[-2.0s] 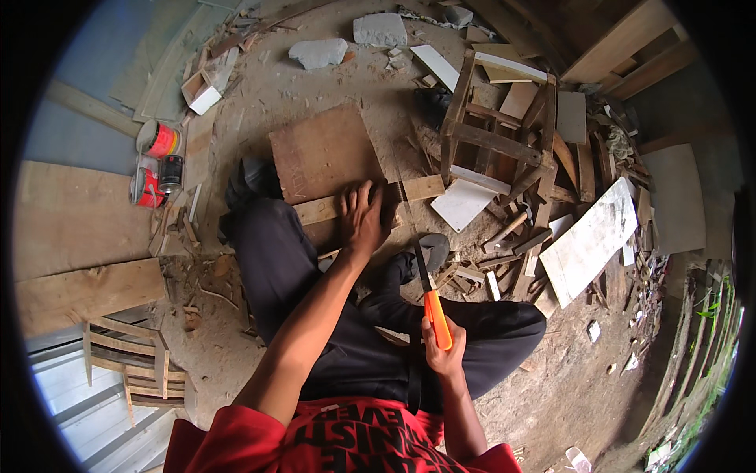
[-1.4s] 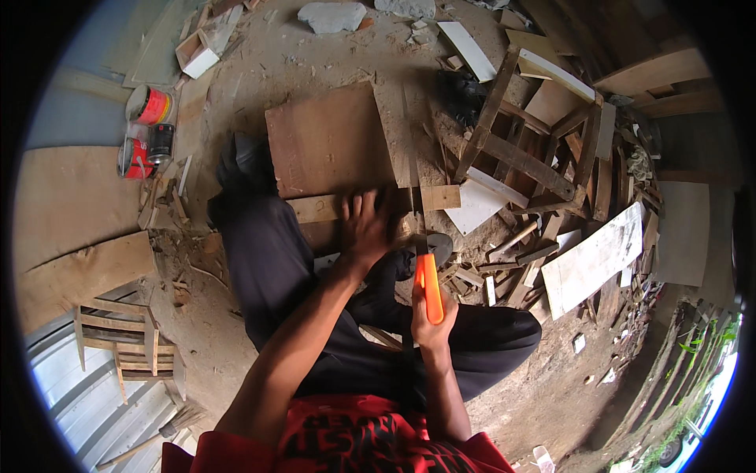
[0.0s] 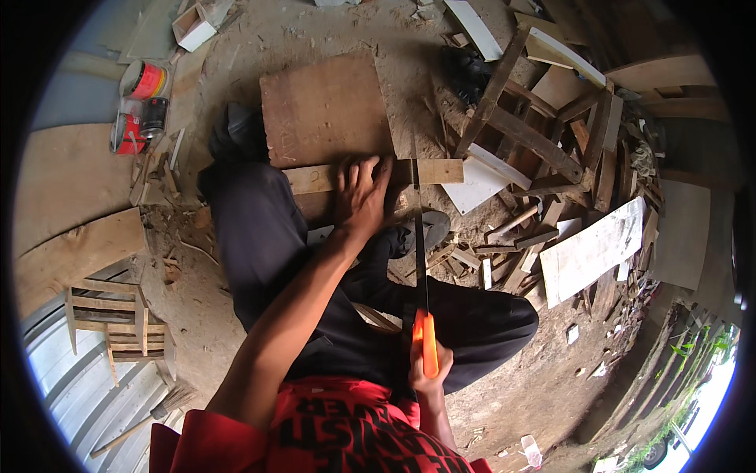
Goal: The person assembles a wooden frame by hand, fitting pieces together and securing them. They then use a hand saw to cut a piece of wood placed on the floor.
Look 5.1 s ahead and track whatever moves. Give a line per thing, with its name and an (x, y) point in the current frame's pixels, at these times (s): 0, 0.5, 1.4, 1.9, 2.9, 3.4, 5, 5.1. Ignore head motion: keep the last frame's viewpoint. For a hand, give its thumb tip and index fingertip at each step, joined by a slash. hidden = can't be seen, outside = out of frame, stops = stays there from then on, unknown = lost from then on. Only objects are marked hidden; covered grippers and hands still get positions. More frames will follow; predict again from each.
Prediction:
hand saw with orange handle: (423, 281) (424, 232) (428, 235) (425, 272) (423, 238) (424, 192) (446, 264) (440, 252)
left hand: (386, 190)/(386, 157) (400, 188)/(390, 154) (397, 192)/(392, 158) (393, 197)/(390, 161) (396, 190)/(388, 156) (404, 187)/(392, 156) (387, 185)/(404, 161) (391, 186)/(404, 159)
right hand: (416, 342)/(415, 349) (417, 283)/(417, 293) (429, 295)/(422, 298) (419, 334)/(418, 334) (417, 297)/(414, 302) (417, 238)/(416, 249) (427, 324)/(431, 328) (424, 323)/(429, 327)

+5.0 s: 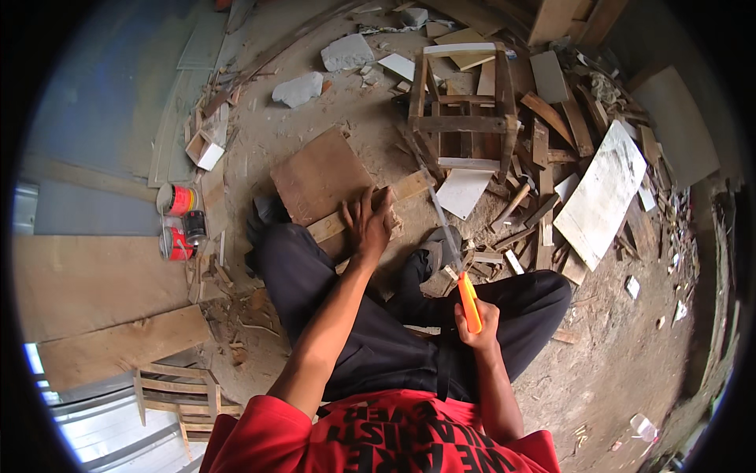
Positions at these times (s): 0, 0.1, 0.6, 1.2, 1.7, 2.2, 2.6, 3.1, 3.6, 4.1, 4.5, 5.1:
hand saw with orange handle: (452, 251) (439, 240) (451, 238) (448, 259) (428, 250) (426, 249) (419, 223) (412, 197) (396, 178) (384, 160) (382, 159) (381, 148)
left hand: (386, 214)/(389, 189) (389, 212)/(388, 187) (395, 193)/(391, 179) (391, 207)/(384, 191) (382, 185)/(363, 173) (397, 203)/(382, 186) (383, 183)/(368, 170) (344, 158)/(316, 152) (353, 163)/(322, 155) (356, 166)/(324, 156) stops
right hand: (458, 309)/(463, 312) (452, 306)/(458, 308) (457, 298)/(467, 303) (449, 297)/(464, 305) (436, 302)/(445, 310) (439, 294)/(442, 300) (440, 269)/(446, 280) (417, 241)/(434, 245) (395, 198)/(421, 212) (378, 168)/(402, 177) (375, 156)/(400, 163) (382, 160)/(396, 163)

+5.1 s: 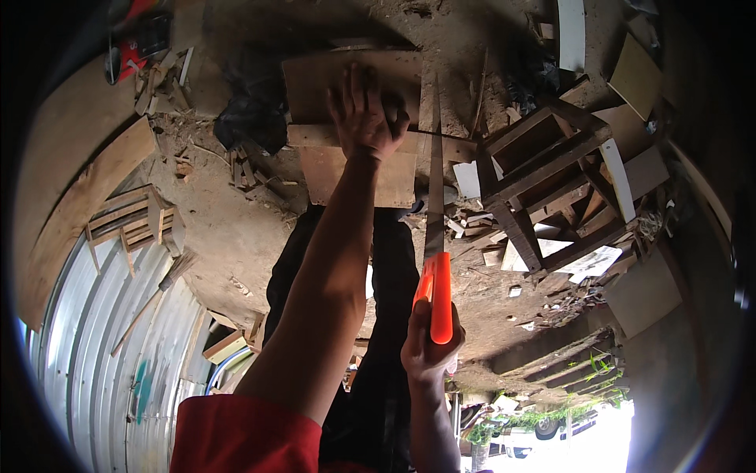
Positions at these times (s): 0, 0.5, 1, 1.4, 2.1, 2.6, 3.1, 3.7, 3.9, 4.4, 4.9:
hand saw with orange handle: (436, 225) (427, 227) (424, 245) (421, 257) (426, 257) (420, 266) (432, 262) (439, 237) (437, 235) (438, 235) (430, 251)
left hand: (402, 109)/(374, 69) (397, 106)/(372, 67) (392, 101)/(369, 65) (395, 98)/(372, 63) (393, 100)/(369, 63) (394, 95)/(370, 59) (413, 113)/(373, 61) (411, 142)/(352, 75) (411, 142)/(352, 76) unknown
right hand: (417, 301)/(424, 301) (408, 305)/(415, 310) (404, 316)/(410, 321) (405, 327)/(407, 332) (400, 340)/(402, 338) (398, 340)/(404, 340) (411, 332)/(414, 341) (421, 316)/(426, 326) (421, 311)/(426, 322) (420, 315)/(425, 320) (416, 329)/(419, 343)

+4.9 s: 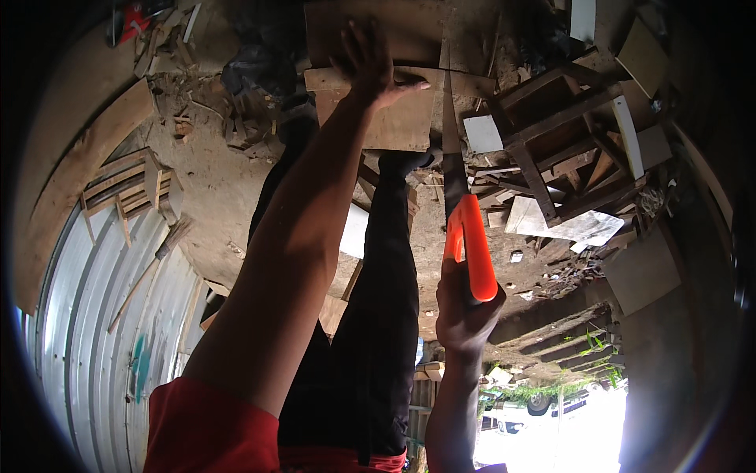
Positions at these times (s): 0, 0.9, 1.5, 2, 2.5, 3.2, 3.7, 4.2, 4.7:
hand saw with orange handle: (456, 180) (465, 202) (473, 173) (467, 196) (464, 205) (471, 187) (456, 189) (454, 202) (463, 160)
left hand: (426, 91)/(374, 24) (427, 46)/(380, 12) (423, 50)/(385, 16) (421, 52)/(385, 18) (421, 44)/(383, 10) stops
right hand: (441, 263)/(443, 279) (449, 272)/(454, 285) (461, 245)/(463, 254) (452, 262)/(456, 278) (447, 282)/(446, 282) (456, 251)/(457, 258) (441, 245)/(442, 250) (440, 252)/(437, 255) (452, 225)/(448, 238)

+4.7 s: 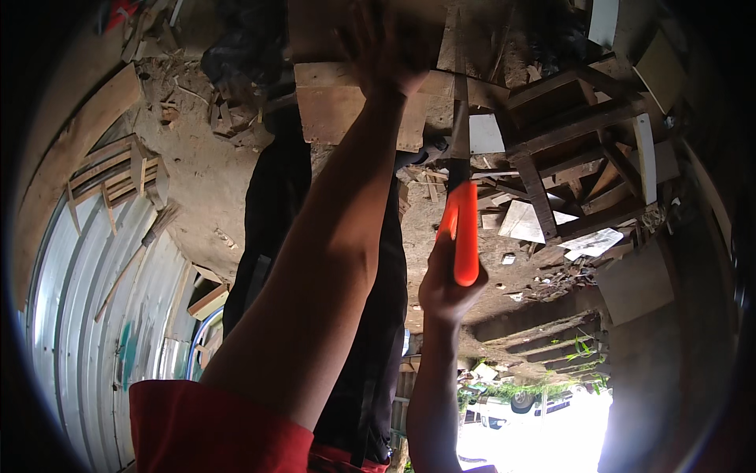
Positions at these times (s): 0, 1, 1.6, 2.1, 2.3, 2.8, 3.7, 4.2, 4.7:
hand saw with orange handle: (459, 168) (465, 138) (457, 214) (464, 138) (444, 205) (444, 227) (447, 201) (466, 104) (465, 90)
right hand: (440, 242)/(435, 256) (452, 210)/(444, 226) (439, 279)/(430, 292) (441, 219)/(435, 235) (426, 263)/(420, 270) (429, 277)/(424, 280) (430, 264)/(423, 266) (445, 157)/(441, 171) (435, 144)/(436, 148)

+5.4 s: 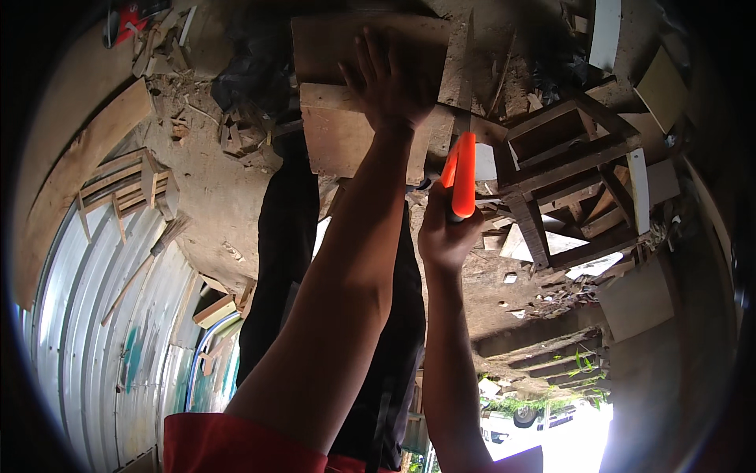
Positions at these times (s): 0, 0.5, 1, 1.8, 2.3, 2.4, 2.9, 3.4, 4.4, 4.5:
hand saw with orange handle: (463, 130) (462, 130) (476, 131) (472, 137) (449, 168) (457, 189) (481, 134) (436, 199) (452, 156) (451, 164)
left hand: (422, 73)/(389, 33) (419, 63)/(386, 23) (424, 50)/(390, 14) (422, 56)/(388, 18) (429, 58)/(397, 22) (421, 50)/(393, 14) stops
right hand: (436, 184)/(433, 205) (431, 181)/(431, 188) (442, 186)/(439, 204) (444, 187)/(440, 207) (419, 210)/(417, 223) (420, 254)/(416, 266) (464, 198)/(459, 210) (407, 247)/(406, 257) (421, 203)/(423, 212) (418, 213)/(420, 221)

